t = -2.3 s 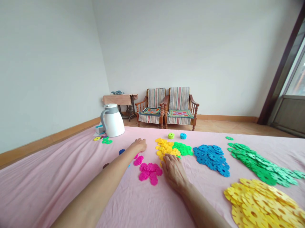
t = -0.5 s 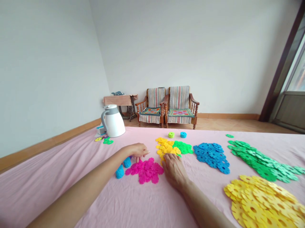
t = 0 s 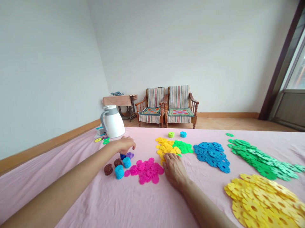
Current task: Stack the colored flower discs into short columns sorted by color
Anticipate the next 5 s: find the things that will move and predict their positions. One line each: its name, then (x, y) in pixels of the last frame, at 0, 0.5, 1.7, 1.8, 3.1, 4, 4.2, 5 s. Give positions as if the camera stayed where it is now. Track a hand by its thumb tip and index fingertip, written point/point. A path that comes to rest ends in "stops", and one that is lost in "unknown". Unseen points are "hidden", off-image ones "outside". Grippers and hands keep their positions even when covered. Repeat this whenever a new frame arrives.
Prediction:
left hand: (124, 153)/(133, 151) (124, 158)/(134, 154) (127, 158)/(134, 153) stops

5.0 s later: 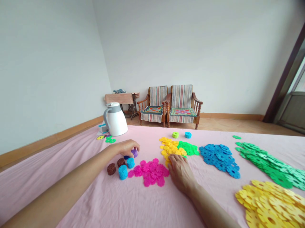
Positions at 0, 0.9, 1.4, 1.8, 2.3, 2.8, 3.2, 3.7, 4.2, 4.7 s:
pile of magenta flower discs: (151, 172) (151, 172) (151, 172) (151, 172) (155, 176) (160, 175) (160, 177) (160, 178) (163, 181) (163, 185)
left hand: (132, 157)/(138, 153) (141, 159)/(147, 155) (146, 200)/(146, 177) (148, 200)/(148, 179) (155, 198)/(155, 173) (166, 205)/(165, 177) (151, 177)/(154, 165) (162, 182)/(160, 166) (161, 170)/(163, 160) (162, 180)/(164, 171)
right hand: (171, 163)/(168, 162) (171, 164)/(168, 160) (171, 163)/(168, 161) (171, 164)/(168, 163) (171, 163)/(168, 163) (171, 164)/(169, 164) (170, 162)/(167, 162) (167, 169)/(162, 170) (175, 163)/(169, 162) (173, 168)/(170, 169)

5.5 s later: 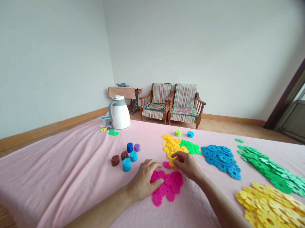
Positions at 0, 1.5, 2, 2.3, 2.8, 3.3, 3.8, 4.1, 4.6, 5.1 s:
pile of magenta flower discs: (167, 186) (158, 188) stops
magenta flower disc: hidden (158, 169) (155, 168) (159, 168) (154, 165) (151, 166) (158, 169) (156, 172) (161, 172) (154, 172)
left hand: (163, 180)/(164, 171) (157, 172)/(160, 168) (153, 168)/(156, 163) (157, 169)/(160, 162) (155, 170)/(159, 163) (156, 170)/(160, 163) (156, 171)/(160, 162) (155, 171)/(160, 164) (149, 168)/(156, 161) (144, 173)/(150, 174)
right hand: (176, 160)/(173, 159) (167, 162)/(167, 160) (170, 162)/(167, 162) (162, 171)/(158, 162) (162, 170)/(157, 165) (160, 171)/(157, 165) (161, 170)/(158, 164) (159, 170)/(156, 166) (167, 166)/(165, 160) (165, 168)/(164, 164)

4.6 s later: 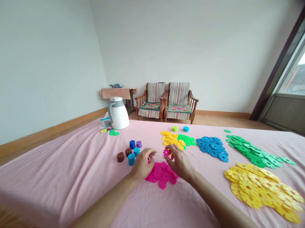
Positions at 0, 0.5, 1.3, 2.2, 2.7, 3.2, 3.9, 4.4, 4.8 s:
magenta flower disc: (166, 153) (164, 156) (159, 158) stops
magenta flower disc: hidden hidden hidden (168, 159) (169, 161) (160, 155) hidden hidden hidden
left hand: (151, 160)/(157, 154) (147, 165)/(153, 166) (155, 168)/(164, 170) (149, 156)/(156, 157) (149, 157)/(156, 158) (157, 155)/(157, 159) (155, 150)/(155, 156) stops
right hand: (167, 156)/(166, 152) (166, 159)/(164, 155) (173, 164)/(171, 162) (163, 160)/(162, 156) (172, 163)/(170, 160) (163, 157)/(162, 157) (163, 160)/(162, 156) (162, 169)/(159, 165) (162, 175)/(159, 172)

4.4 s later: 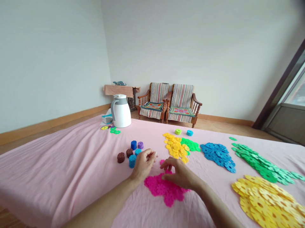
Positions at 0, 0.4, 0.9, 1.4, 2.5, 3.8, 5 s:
left hand: (158, 153)/(157, 158) (158, 153)/(157, 158) (160, 158)/(159, 163) (163, 161)/(160, 164) (159, 156)/(156, 160) (157, 163)/(160, 159) (163, 162)/(163, 167)
right hand: (165, 175)/(162, 170) (165, 182)/(162, 177) (169, 171)/(166, 170) (167, 163)/(164, 162) (165, 163)/(162, 156) (164, 163)/(163, 157) (170, 165)/(170, 165)

